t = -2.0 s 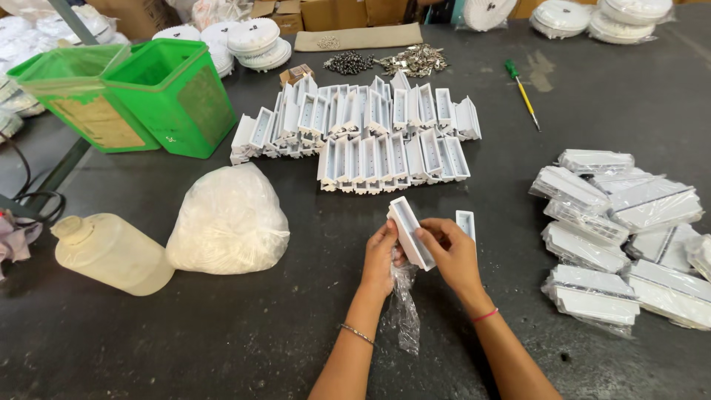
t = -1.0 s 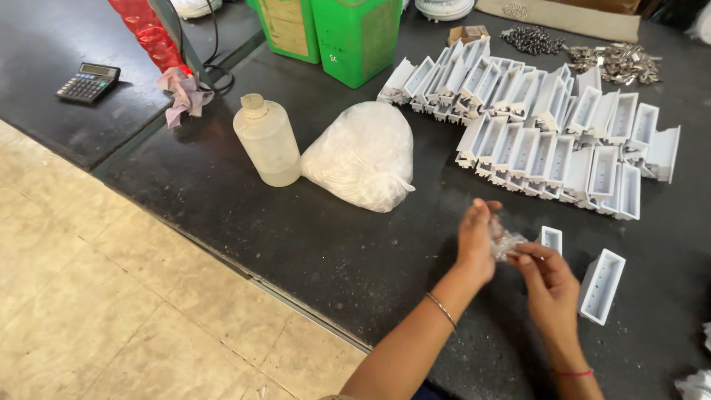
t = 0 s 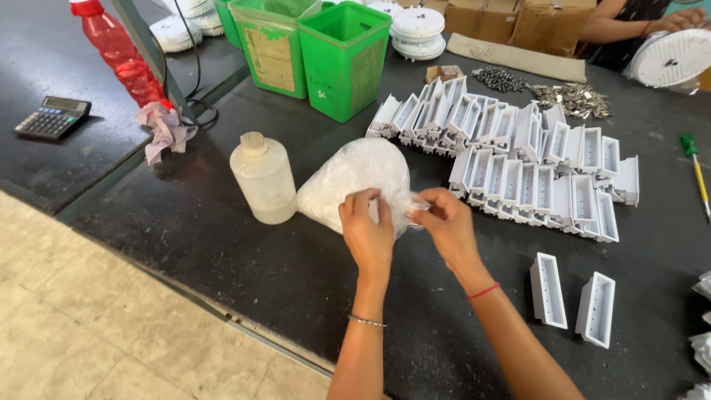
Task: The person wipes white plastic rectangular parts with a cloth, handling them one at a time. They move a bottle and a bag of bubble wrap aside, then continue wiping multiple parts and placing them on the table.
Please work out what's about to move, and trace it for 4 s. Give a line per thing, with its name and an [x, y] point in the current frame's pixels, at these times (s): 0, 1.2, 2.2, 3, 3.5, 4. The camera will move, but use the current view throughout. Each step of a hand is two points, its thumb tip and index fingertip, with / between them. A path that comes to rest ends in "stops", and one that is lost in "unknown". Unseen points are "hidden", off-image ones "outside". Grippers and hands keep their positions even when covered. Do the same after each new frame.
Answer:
white stuffed plastic bag: [358, 183] [367, 174] [421, 181] stops
left hand: [383, 199]/[378, 190] [392, 184]/[392, 179] [440, 187]/[429, 177] [560, 278]/[555, 263] [573, 283]/[569, 273] [331, 198]/[314, 188]
right hand: [412, 214]/[415, 202] [396, 173]/[410, 155] [524, 244]/[539, 224] outside unknown

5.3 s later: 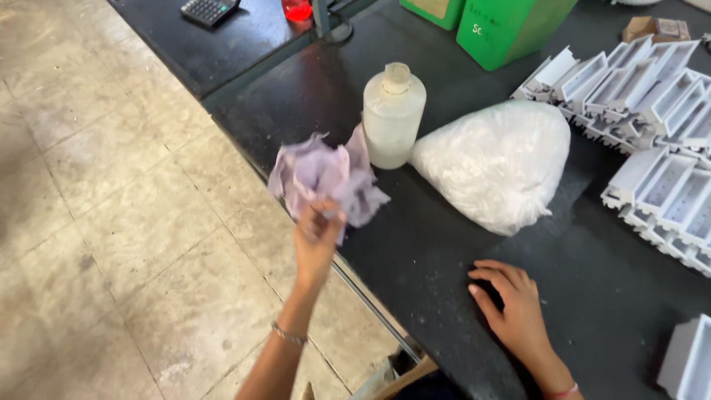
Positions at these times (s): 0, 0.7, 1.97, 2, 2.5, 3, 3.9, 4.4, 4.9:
translucent plastic bottle: [392, 117] [392, 117] [392, 117] [392, 117] [392, 117] [392, 117] [392, 117] [340, 156] [368, 208]
dusty pink cloth: [355, 189] [495, 311] [494, 266] [495, 265] [502, 261] [498, 263] [497, 311] [473, 322] [554, 340]
lilac cloth: [311, 178] [370, 270] [282, 94] [272, 76] [297, 20] [296, 28] [282, 44] stops
left hand: [342, 215]/[336, 209] [411, 308]/[393, 279] [279, 96]/[271, 76] [272, 82]/[259, 58] [338, 36]/[301, 21] [325, 30]/[296, 21] [381, 162]/[316, 118] [378, 178]/[313, 142] [405, 251]/[335, 214]
right hand: [472, 289]/[474, 274] [538, 329]/[545, 300] [491, 287]/[510, 271] [492, 286]/[510, 270] [490, 277]/[495, 267] [485, 279]/[492, 265] [514, 331]/[523, 327] [486, 337]/[491, 322] [600, 349]/[607, 345]

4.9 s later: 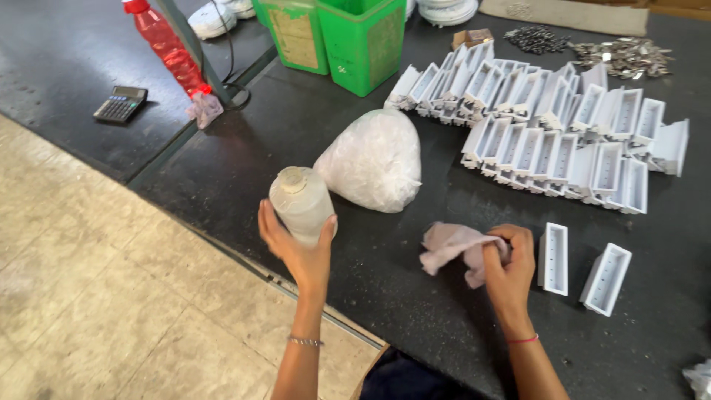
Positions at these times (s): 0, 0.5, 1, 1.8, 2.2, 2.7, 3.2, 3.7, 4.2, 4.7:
white stuffed plastic bag: [373, 160] [373, 158] [368, 149] [362, 166] [340, 67] [126, 107] [163, 127] [157, 133] stops
translucent plastic bottle: [302, 206] [294, 203] [294, 203] [294, 203] [294, 203] [294, 203] [294, 203] [294, 203] [289, 202] [388, 220]
dusty pink cloth: [461, 249] [455, 250] [462, 251] [453, 261] [437, 252] [435, 237] [444, 235] [442, 241] [428, 248] [495, 306]
left hand: [333, 221]/[266, 205] [404, 202]/[400, 148] [386, 178]/[388, 167] [355, 187]/[355, 169] [265, 74]/[245, 58] [93, 122]/[79, 98] [178, 139]/[174, 121] [201, 155]/[161, 126] [306, 223]/[259, 179] [399, 252]/[362, 191]
right hand: [491, 242]/[493, 236] [475, 248]/[476, 240] [479, 251]/[480, 243] [451, 266]/[458, 257] [452, 255]/[456, 243] [445, 243]/[448, 237] [450, 242]/[451, 239] [452, 251]/[455, 247] [444, 249]/[451, 243] [517, 262]/[522, 278]

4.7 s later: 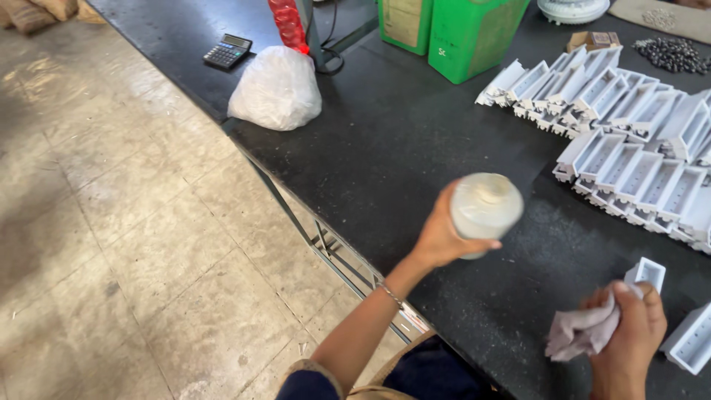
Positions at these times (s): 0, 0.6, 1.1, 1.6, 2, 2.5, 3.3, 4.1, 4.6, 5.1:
white stuffed plastic bag: [276, 89] [275, 78] [330, 114] [464, 240] [525, 295] [529, 296] [519, 307] [521, 301] [517, 305] [521, 312]
translucent plastic bottle: [484, 213] [490, 209] [473, 176] [481, 149] stops
dusty pink cloth: [584, 328] [542, 224] stops
left hand: [497, 248]/[467, 178] [297, 100]/[287, 81] [343, 149]/[344, 144] [468, 242]/[473, 226] [502, 283]/[504, 251] [539, 290]/[539, 294] [526, 305]/[531, 302] [540, 278]/[568, 297] [548, 315]/[549, 311] [543, 324]/[533, 311]
right hand: [621, 291]/[622, 308] [490, 257]/[529, 225] [454, 202]/[493, 178] [491, 251]/[497, 224] [546, 318]/[553, 289] [563, 317]/[562, 306] [630, 358]/[601, 366] [580, 305]/[552, 277] [577, 312]/[573, 308] [557, 322]/[563, 320]

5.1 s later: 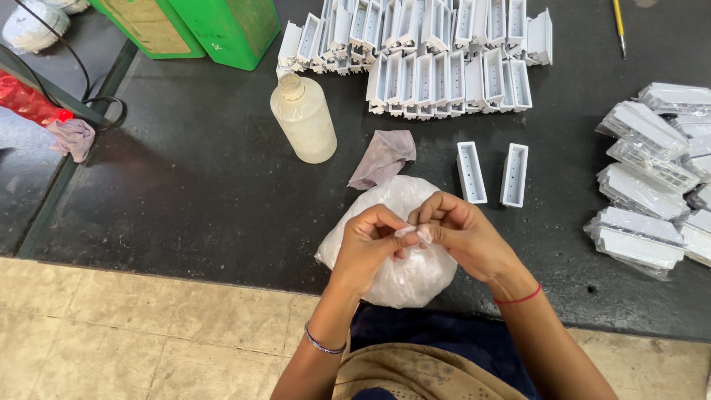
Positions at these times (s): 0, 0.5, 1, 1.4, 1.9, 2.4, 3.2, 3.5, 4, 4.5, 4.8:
white stuffed plastic bag: [391, 242] [392, 239] [391, 234] [398, 234] [407, 209] [394, 225] [399, 250] [394, 241] [384, 247] [393, 242] [394, 243]
left hand: [417, 236]/[406, 231] [409, 232]/[408, 231] [405, 221]/[395, 220] [402, 207]/[396, 212] [344, 171]/[341, 178] [398, 201]/[391, 200] [410, 205]/[402, 208] [400, 210]/[391, 207] [431, 211]/[427, 205] [415, 237]/[407, 207] [414, 234]/[400, 218]
right hand: [420, 230]/[424, 226] [425, 211]/[426, 218] [424, 231]/[430, 214] [422, 233]/[422, 227] [442, 242]/[448, 248] [444, 212]/[444, 210] [416, 223]/[423, 208] [417, 220]/[419, 216] [415, 238]/[407, 223] [419, 222]/[411, 222] [420, 224]/[412, 224]

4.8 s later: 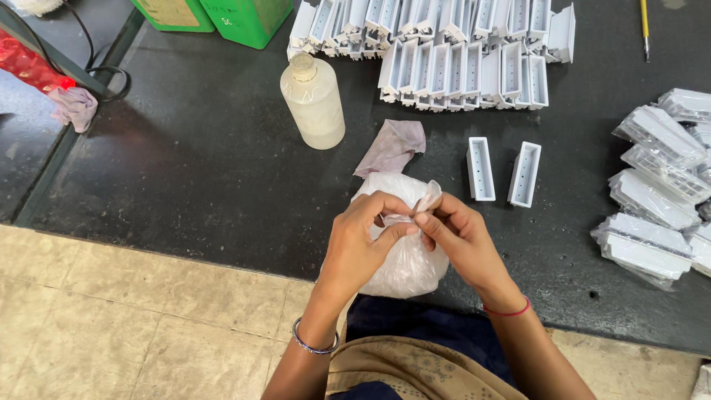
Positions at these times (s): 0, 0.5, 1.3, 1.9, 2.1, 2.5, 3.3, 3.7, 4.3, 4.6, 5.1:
white stuffed plastic bag: [394, 237] [389, 227] [396, 229] [395, 222] [398, 219] [341, 203] [134, 33] stops
dusty pink cloth: [392, 147] [392, 147] [392, 147] [392, 147] [392, 147] [392, 147] [392, 147] [392, 147] [392, 147] [392, 147] [409, 168]
left hand: [416, 228]/[402, 211] [409, 218]/[402, 208] [401, 213]/[404, 213] [380, 197]/[368, 182] [385, 190]/[376, 179] [369, 251]/[372, 209] [272, 142]/[266, 118] [312, 156]/[281, 141] [341, 112]/[280, 96] [336, 116]/[281, 106] [373, 124]/[384, 114]
right hand: [423, 218]/[413, 218] [415, 231]/[423, 210] [415, 229]/[420, 211] [434, 233]/[440, 227] [442, 235]/[447, 229] [409, 244]/[403, 238] [404, 270]/[399, 267] [413, 270]/[409, 267] [467, 209]/[465, 202] [413, 142]/[420, 139] [438, 160]/[428, 151]

